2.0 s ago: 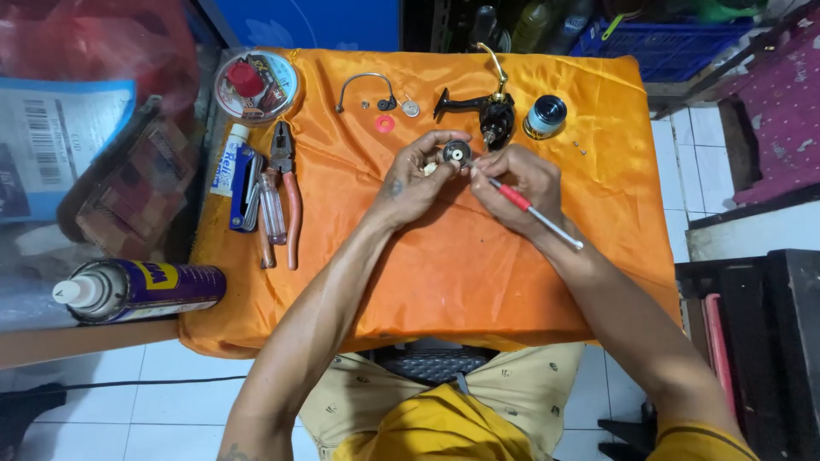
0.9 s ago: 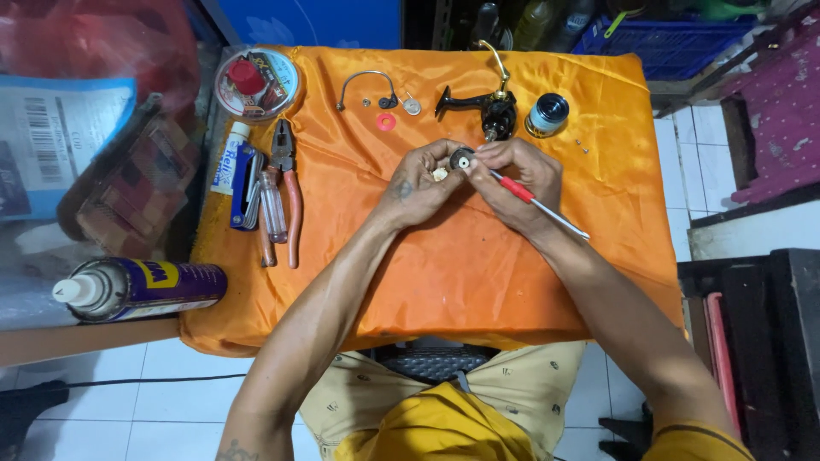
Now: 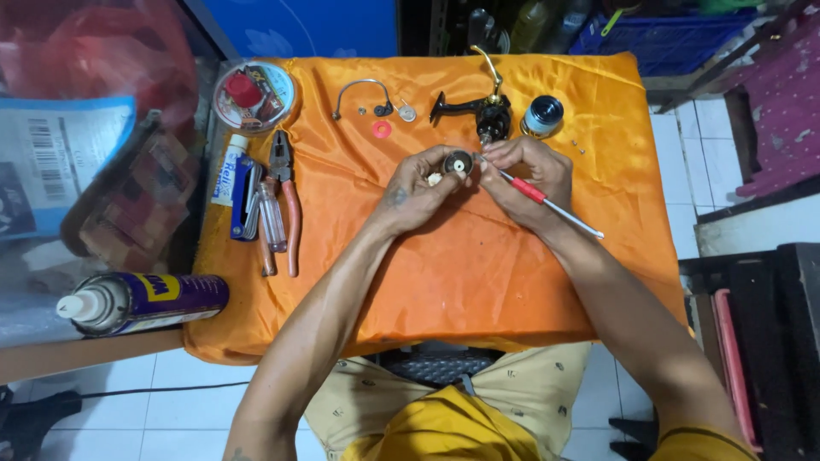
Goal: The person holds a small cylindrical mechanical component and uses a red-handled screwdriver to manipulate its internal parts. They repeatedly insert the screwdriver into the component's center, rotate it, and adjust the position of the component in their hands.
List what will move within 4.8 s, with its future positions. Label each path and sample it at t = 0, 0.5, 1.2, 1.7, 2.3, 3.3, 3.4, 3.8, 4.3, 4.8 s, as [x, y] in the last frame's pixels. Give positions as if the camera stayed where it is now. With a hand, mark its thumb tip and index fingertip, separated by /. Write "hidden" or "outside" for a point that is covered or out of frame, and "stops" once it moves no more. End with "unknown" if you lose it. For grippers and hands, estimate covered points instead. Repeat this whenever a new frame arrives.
round metal reel gear: [459, 164] [460, 152] [457, 157] [450, 146] [437, 131] [438, 130] [441, 129] [434, 126] [442, 138] [449, 149]
red-handled screwdriver: [533, 193] [531, 194] [579, 162] [751, 132] [668, 173] [455, 223] [449, 218] [469, 200] [493, 175] [497, 177]
crumpled stained tissue: [434, 178] [429, 172] [424, 169] [427, 175] [429, 183] [433, 187] [435, 185] [434, 172] [457, 139] [457, 160]
left hand: [467, 175]/[479, 154] [458, 161]/[472, 144] [454, 163]/[463, 140] [445, 155]/[455, 139] [435, 142]/[439, 125] [439, 141]/[441, 125] [440, 141]/[440, 129] [433, 132]/[436, 117] [444, 153]/[458, 137] [450, 175]/[450, 182]
right hand: [480, 162]/[496, 168] [473, 167]/[491, 172] [527, 128]/[544, 132] [690, 100]/[686, 98] [605, 145]/[587, 121] [431, 201]/[423, 163] [426, 199]/[426, 156] [450, 175]/[444, 172] [471, 148]/[468, 124] [463, 169]/[461, 156]

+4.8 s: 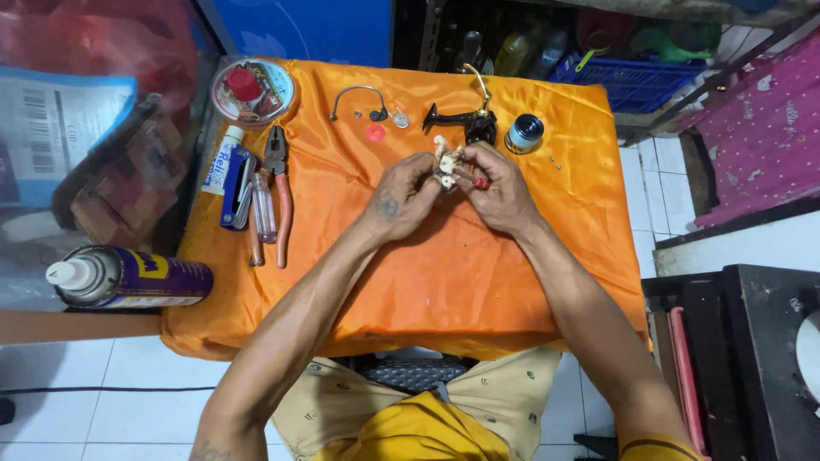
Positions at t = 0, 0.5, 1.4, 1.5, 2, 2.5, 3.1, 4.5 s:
round metal reel gear: [439, 154] [445, 165] [446, 171] [446, 170] [459, 157] [456, 162] [459, 157] [456, 164]
red-handled screwdriver: [482, 183] [511, 169] [486, 186] [485, 187] [498, 171] [490, 176] [492, 167] [505, 159]
crumpled stained tissue: [446, 164] [478, 137] [456, 176] [455, 177] [469, 159] [464, 172] [470, 163] [486, 152]
left hand: [439, 178]/[438, 185] [435, 166]/[446, 162] [443, 152]/[448, 170] [442, 154]/[446, 174] [450, 158]/[453, 141] [447, 162]/[451, 155] [450, 163]/[453, 148] [445, 158]/[454, 172]
right hand: [450, 174]/[449, 161] [482, 151]/[482, 127] [449, 182]/[450, 146] [449, 183]/[450, 150] [471, 168]/[470, 154] [459, 176]/[455, 148] [468, 168]/[463, 131] [483, 155]/[476, 131]

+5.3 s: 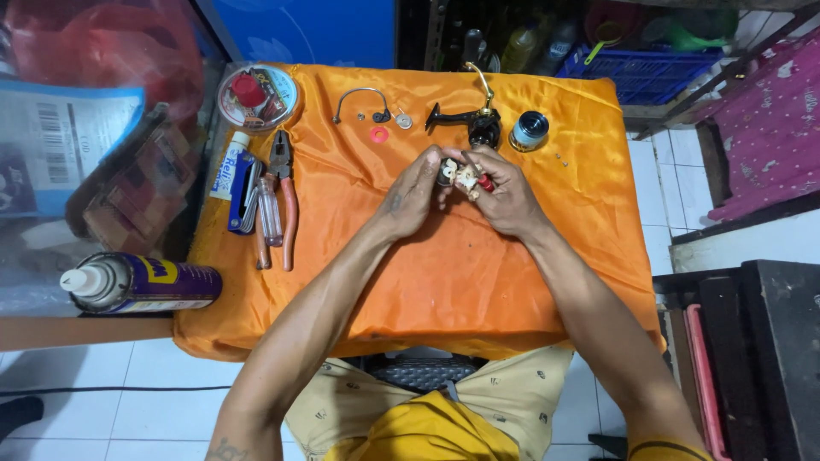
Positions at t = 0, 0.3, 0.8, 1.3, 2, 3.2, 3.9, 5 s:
round metal reel gear: [447, 170] [451, 181] [439, 159] [420, 148] [427, 139] [448, 160] [437, 159] [450, 163]
red-handled screwdriver: [486, 183] [488, 178] [504, 169] [445, 201] [474, 195] [487, 188] [502, 174] [489, 179]
crumpled stained tissue: [466, 179] [467, 171] [488, 155] [422, 189] [440, 176] [458, 169] [468, 150] [462, 171]
left hand: [435, 152]/[458, 165] [440, 160]/[452, 190] [424, 143]/[452, 160] [403, 141]/[441, 148] [408, 143]/[436, 137] [438, 149]/[453, 167] [426, 141]/[438, 178] [436, 154]/[442, 161]
right hand: [449, 181]/[448, 150] [457, 176]/[452, 172] [474, 151]/[468, 139] [427, 203]/[420, 183] [444, 177]/[439, 162] [458, 175]/[454, 138] [471, 161]/[479, 140] [456, 165]/[454, 151]

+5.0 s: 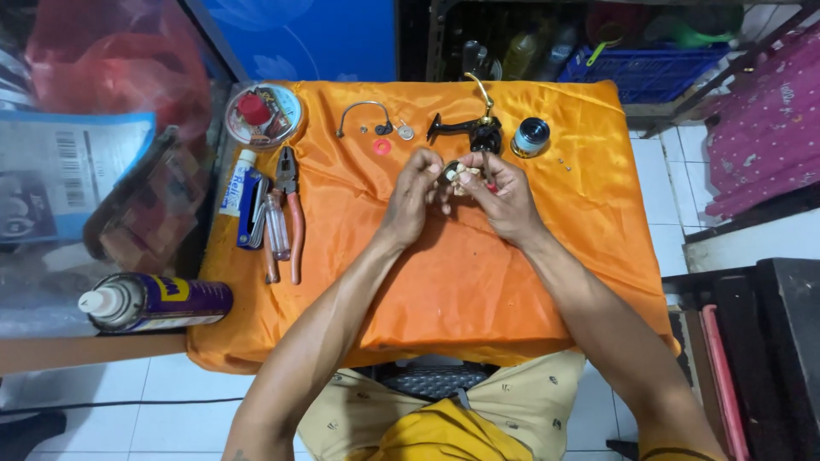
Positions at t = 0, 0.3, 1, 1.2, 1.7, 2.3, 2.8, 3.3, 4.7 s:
round metal reel gear: [452, 173] [460, 166] [433, 157] [425, 155] [456, 177] [453, 174] [434, 157] [421, 155] [430, 165]
red-handled screwdriver: [492, 187] [501, 184] [479, 210] [460, 220] [498, 201] [489, 204] [589, 154] [672, 119] [602, 131]
crumpled stained tissue: [465, 181] [470, 181] [437, 191] [423, 188] hidden hidden [420, 196] [410, 186] [419, 194]
small dark jar with light blue label: [530, 137] [530, 137] [530, 137] [530, 137] [530, 137] [530, 137] [530, 137] [530, 137] [572, 136]
left hand: [438, 165]/[445, 170] [447, 169]/[457, 154] [416, 146]/[460, 150] [405, 148]/[443, 157] [445, 163]/[456, 173] [438, 162]/[460, 173] [419, 148]/[441, 146] [407, 143]/[433, 169] [420, 152]/[431, 161]
right hand: [459, 175]/[456, 161] [470, 168]/[469, 156] [433, 198]/[438, 191] [425, 207]/[418, 200] [457, 194]/[463, 157] [446, 197]/[464, 151] [648, 138]/[589, 103] [702, 117]/[680, 91] [566, 116]/[587, 113]

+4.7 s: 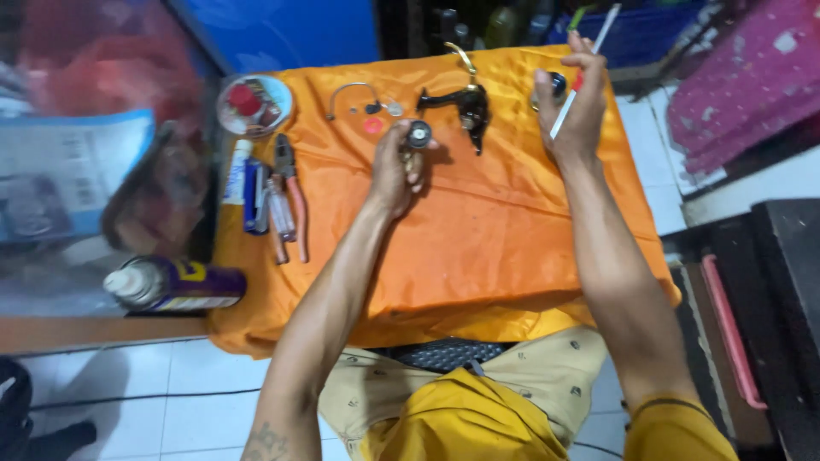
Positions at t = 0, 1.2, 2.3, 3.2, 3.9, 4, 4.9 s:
round metal reel gear: [418, 134] [425, 143] [436, 140] [441, 142] [444, 145] stops
red-handled screwdriver: [579, 81] [476, 173] [488, 167] [494, 162] [495, 164] [488, 168] [496, 160]
left hand: [406, 123]/[418, 131] [414, 124]/[435, 122] [440, 150]/[442, 112] [441, 147]/[449, 125] [443, 151]/[450, 133] stops
right hand: [544, 70]/[563, 65] [441, 160]/[442, 152] [450, 147]/[456, 145] [457, 146]/[462, 143] [456, 144]/[464, 144] [449, 150]/[457, 150] [459, 146]/[465, 144]

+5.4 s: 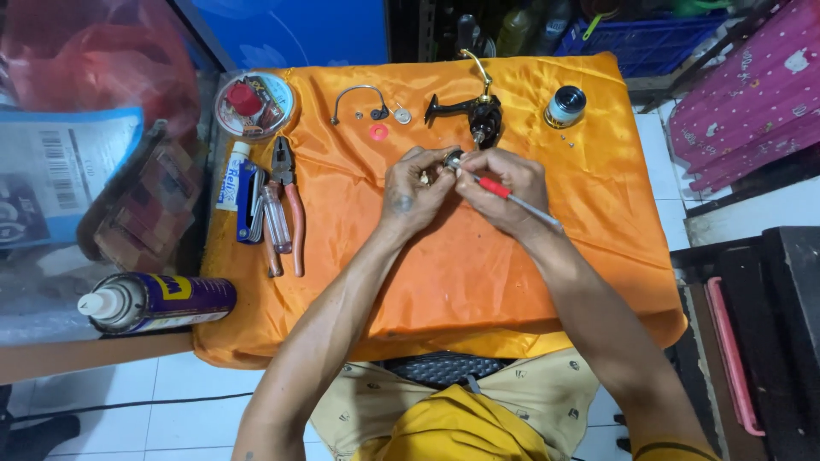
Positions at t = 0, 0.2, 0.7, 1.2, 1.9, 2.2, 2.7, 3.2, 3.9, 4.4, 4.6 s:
red-handled screwdriver: [497, 190] [507, 180] [519, 175] [508, 180] [515, 176] [516, 177] [516, 177] [520, 182] stops
left hand: [448, 173]/[453, 150] [452, 171]/[457, 150] [448, 158]/[461, 142] [450, 160]/[464, 145] [445, 161]/[462, 150] [446, 159]/[463, 149] [450, 166]/[466, 154] [449, 162]/[467, 154] [448, 148]/[446, 130] [452, 155]/[451, 137] [450, 157]/[448, 138]
right hand: [457, 171]/[463, 171] [469, 163]/[472, 164] [473, 158]/[484, 156] [467, 162]/[472, 157] [475, 159]/[479, 154] [475, 159]/[478, 154] [474, 161]/[477, 155] [478, 162]/[481, 158] [468, 165]/[474, 162] stops

